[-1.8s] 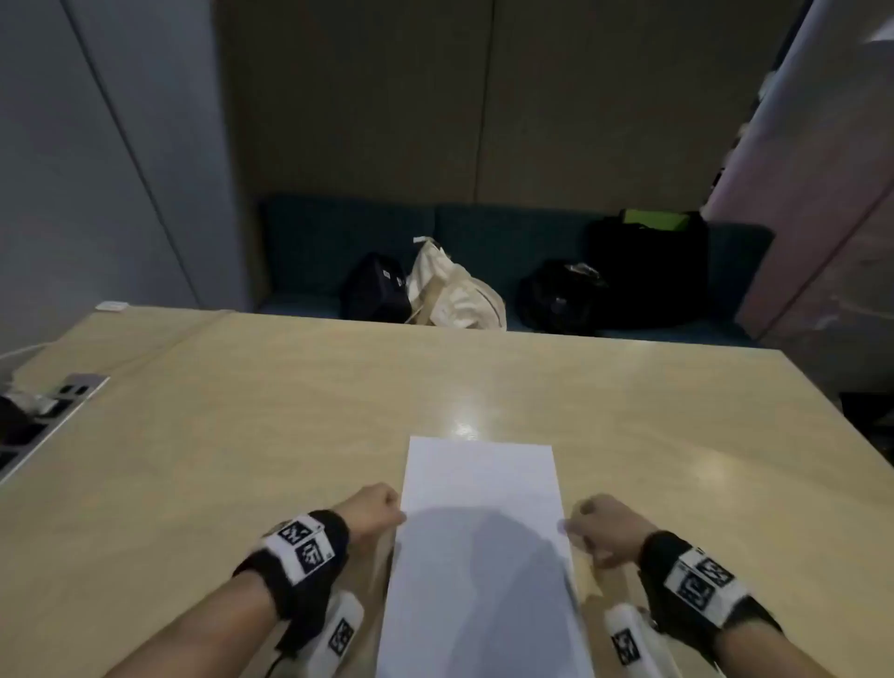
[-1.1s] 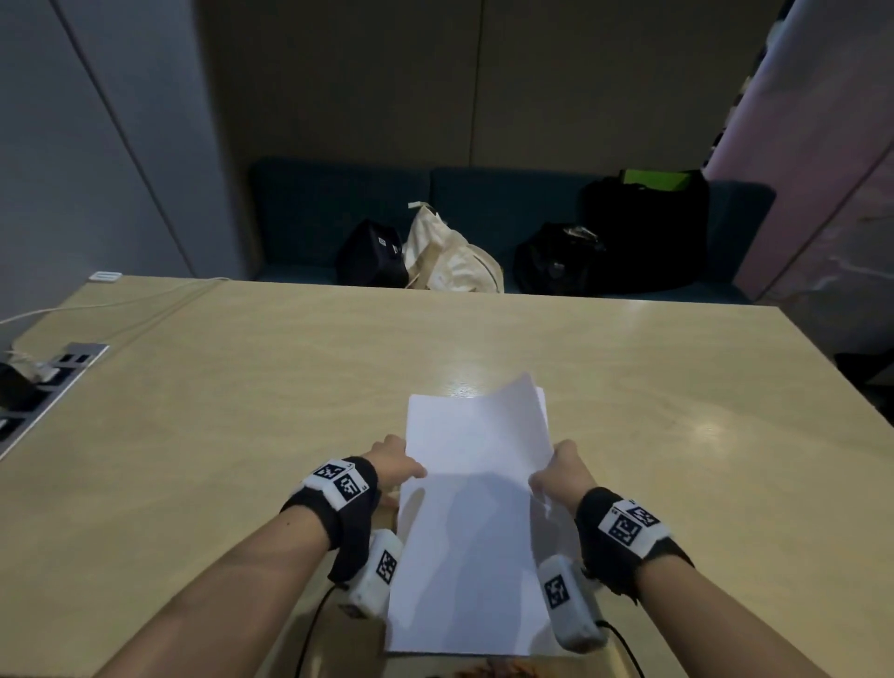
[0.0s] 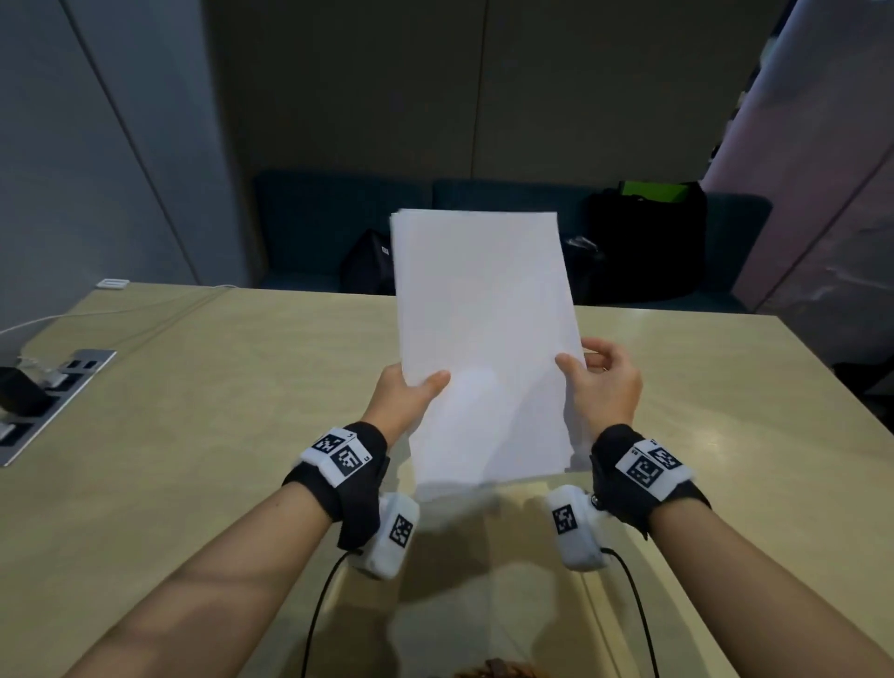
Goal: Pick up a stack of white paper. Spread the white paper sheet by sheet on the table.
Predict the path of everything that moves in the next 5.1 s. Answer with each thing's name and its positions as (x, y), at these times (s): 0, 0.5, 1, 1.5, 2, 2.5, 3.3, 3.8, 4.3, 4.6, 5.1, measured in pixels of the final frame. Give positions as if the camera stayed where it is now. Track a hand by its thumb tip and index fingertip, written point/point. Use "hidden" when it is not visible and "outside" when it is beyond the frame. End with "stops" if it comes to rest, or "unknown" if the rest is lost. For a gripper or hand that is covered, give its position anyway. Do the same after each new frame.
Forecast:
stack of white paper: (487, 350) (473, 386) (502, 380) (580, 376) (618, 390) (615, 390) (622, 376) (643, 374) (654, 381) (657, 383) (667, 390)
white paper sheet: hidden hidden hidden hidden hidden hidden (739, 372) (743, 384) (758, 374) (766, 377) (775, 379)
left hand: (445, 371)/(444, 362) (434, 395)/(429, 386) (465, 388)/(458, 378) (512, 369)/(514, 371) (545, 382)/(543, 382) (541, 378)/(539, 383) (563, 368)/(553, 368) (587, 362)/(575, 365) (601, 367)/(588, 371) (604, 365)/(587, 372) (614, 371)/(601, 378)
right hand: (561, 353)/(577, 341) (555, 383)/(564, 374) (583, 376)/(593, 377) (669, 371)/(677, 368) (711, 378)/(717, 368) (723, 373)/(714, 371) (810, 403)/(787, 379) (789, 421)/(787, 394) (774, 419)/(757, 393) (743, 422)/(745, 400) (763, 428)/(764, 401)

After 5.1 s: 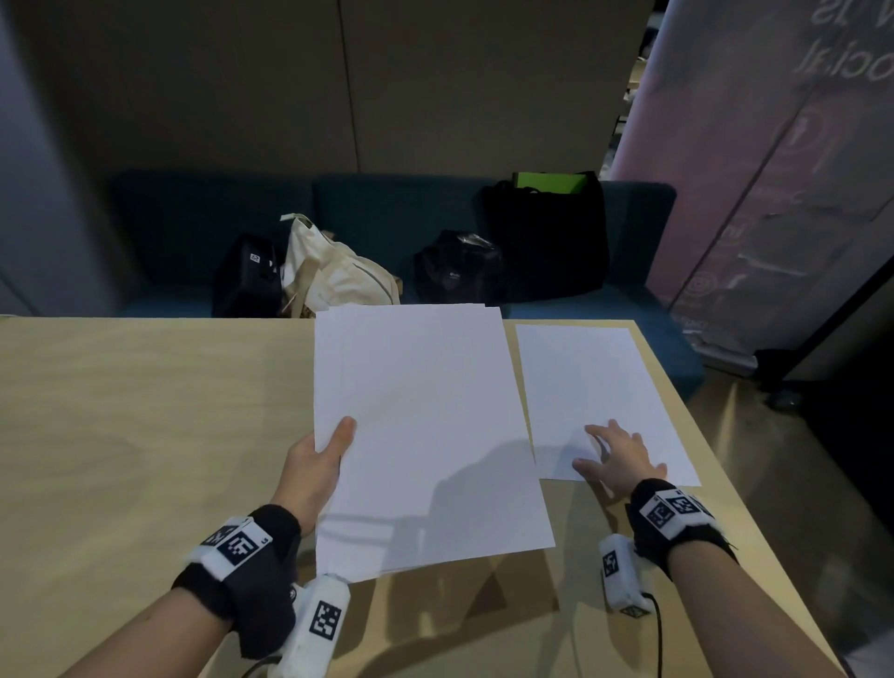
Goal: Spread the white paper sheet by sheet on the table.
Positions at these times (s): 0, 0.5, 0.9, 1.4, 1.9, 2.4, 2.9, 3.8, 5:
stack of white paper: (423, 435) (423, 438) (423, 440) (425, 438) (420, 416) (392, 422) (332, 443) (253, 415) (265, 422)
white paper sheet: (596, 400) (604, 399) (601, 398) (603, 396) (612, 391) stops
white paper sheet: hidden hidden hidden hidden hidden hidden (416, 376) (444, 402) (454, 392)
left hand: (353, 417)/(359, 420) (351, 419)/(354, 420) (351, 420)/(356, 421) (353, 418)/(358, 418) (347, 398)/(353, 398) (306, 409)/(318, 408) (263, 419)/(278, 417) (203, 402)/(223, 404) (209, 405)/(231, 408)
right hand: (576, 459)/(587, 425) (584, 458)/(594, 424) (583, 460)/(592, 426) (580, 460)/(594, 426) (507, 392)/(507, 394) (490, 398)/(498, 391) (495, 377)/(492, 382) (430, 449)/(434, 414) (434, 439)/(441, 405)

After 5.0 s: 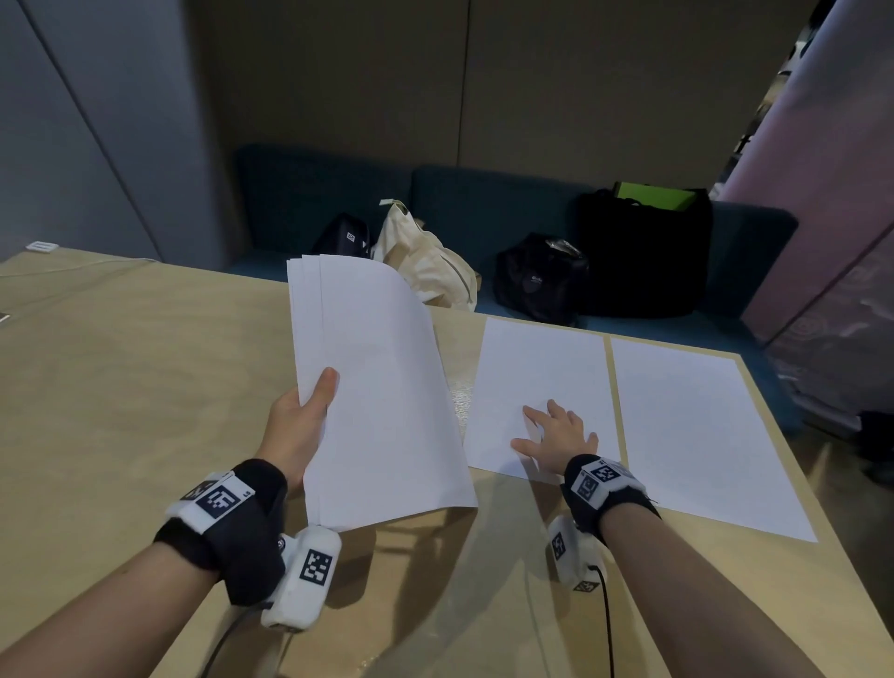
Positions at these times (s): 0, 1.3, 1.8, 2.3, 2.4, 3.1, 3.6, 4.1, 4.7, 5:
stack of white paper: (377, 391) (334, 365) (183, 349) (158, 329) (161, 331) (171, 340) (176, 336) (177, 322) (216, 374) (79, 364)
white paper sheet: (542, 396) (561, 402) stops
white paper sheet: hidden hidden (383, 348) (389, 377) (385, 376) (386, 367) (385, 368) (399, 352) stops
white paper sheet: hidden hidden hidden hidden hidden hidden hidden hidden (86, 346) (79, 304)
left hand: (336, 366)/(348, 373) (250, 352)/(269, 356) (147, 333)/(174, 334) (114, 312)/(142, 317) (116, 314)/(144, 318) (121, 320)/(150, 326) (125, 318)/(152, 320) (132, 307)/(162, 309) (142, 349)/(162, 345) (46, 351)/(67, 343)
right hand: (516, 438)/(525, 406) (428, 381)/(438, 378) (439, 362)/(445, 358) (426, 403)/(429, 390) (407, 391)/(419, 377) (351, 413)/(368, 383) (346, 403)/(368, 380) (272, 347)/(297, 362) (354, 342)/(361, 344) (337, 325)/(334, 329)

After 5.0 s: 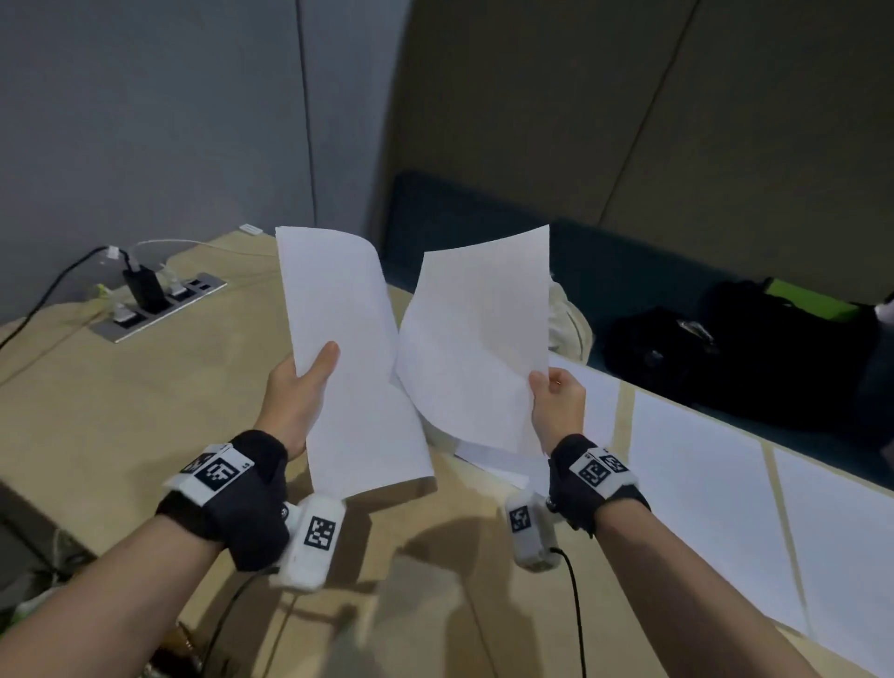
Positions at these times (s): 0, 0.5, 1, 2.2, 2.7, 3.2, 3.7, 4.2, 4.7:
stack of white paper: (349, 359) (247, 297) (269, 301) (284, 309) (276, 314) (298, 314) (308, 308) (304, 297) (308, 298)
white paper sheet: (478, 338) (357, 311) (330, 302) (334, 298) (268, 241) stops
left hand: (336, 344)/(342, 338) (237, 295)/(240, 282) (253, 293)/(257, 283) (268, 302)/(274, 292) (281, 284)/(284, 281) (266, 301)/(272, 294) (261, 313)/(267, 315) (256, 308)/(262, 303) (258, 306)/(264, 300)
right hand: (536, 372)/(531, 375) (456, 383)/(464, 373) (432, 389)/(446, 376) (413, 396)/(429, 386) (377, 336)/(373, 363) (372, 330)/(376, 320) (386, 305)/(386, 307) (389, 305)/(401, 298) (391, 301)/(392, 301)

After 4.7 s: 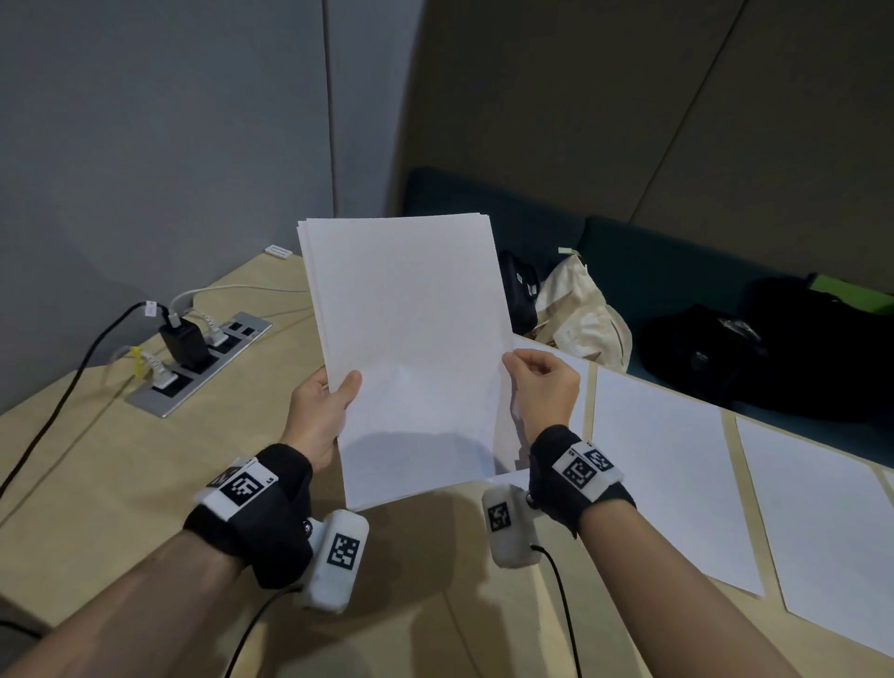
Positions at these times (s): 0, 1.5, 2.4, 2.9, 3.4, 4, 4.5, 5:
stack of white paper: (413, 356) (275, 333) (287, 343) (293, 344) (295, 344) (333, 346) (401, 381) (448, 394)
white paper sheet: hidden (385, 306) (398, 301) (399, 297) (400, 298) (328, 453) stops
left hand: (359, 373)/(361, 364) (211, 349)/(218, 347) (226, 358)/(237, 353) (231, 359)/(241, 353) (231, 361)/(243, 356) (268, 358)/(272, 352) (306, 369)/(325, 374) (358, 399)/(355, 411)
right hand: (509, 354)/(509, 352) (437, 371)/(432, 380) (397, 394)/(403, 366) (399, 386)/(404, 362) (401, 387)/(406, 366) (422, 323)/(422, 359) (461, 376)/(467, 396) (526, 408)/(520, 410)

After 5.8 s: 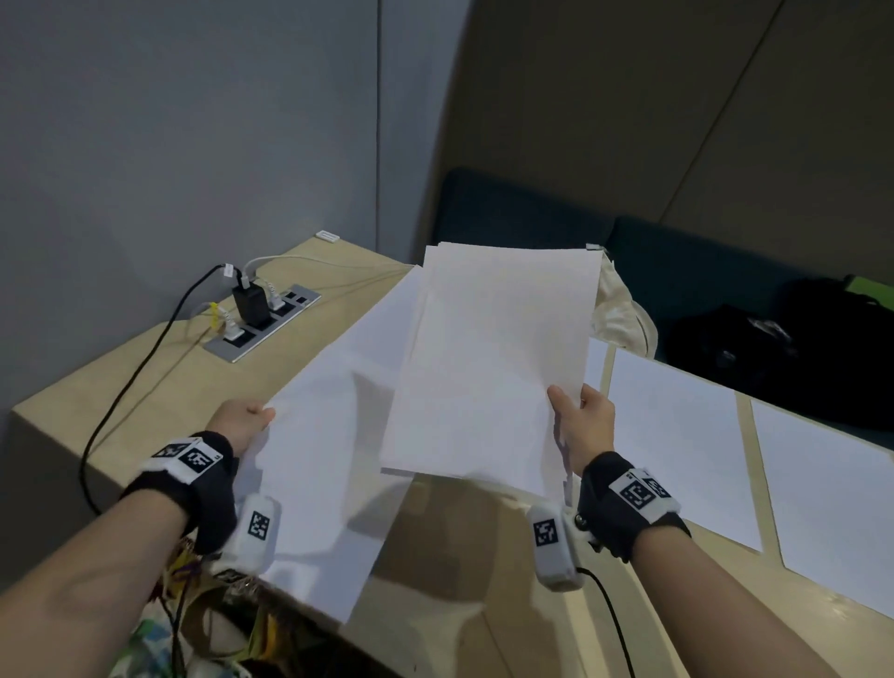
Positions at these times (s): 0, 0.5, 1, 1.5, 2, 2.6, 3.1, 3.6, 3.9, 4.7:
stack of white paper: (496, 366) (512, 387) (514, 397) (524, 405) (517, 408) (526, 432) (590, 465) (629, 479) (682, 479) (704, 523)
white paper sheet: (319, 468) (298, 463) (295, 467) (294, 460) (293, 463) (282, 444) stops
white paper sheet: hidden hidden hidden hidden hidden hidden hidden (494, 502) (489, 562) (475, 573)
left hand: (270, 413)/(256, 423) (357, 472)/(330, 415) (351, 488)/(326, 422) (350, 485)/(324, 419) (360, 461)/(330, 406) (438, 429)/(433, 417) (488, 452)/(477, 444) (479, 494)/(466, 492) (430, 520)/(413, 502) (497, 619)/(497, 514)
right hand: (552, 388)/(549, 381) (566, 413)/(567, 411) (569, 424)/(570, 421) (580, 428)/(579, 427) (575, 432)/(571, 432) (592, 460)/(585, 456) (657, 500)/(646, 493) (699, 518)/(690, 506) (759, 534)/(749, 522) (787, 587)/(782, 576)

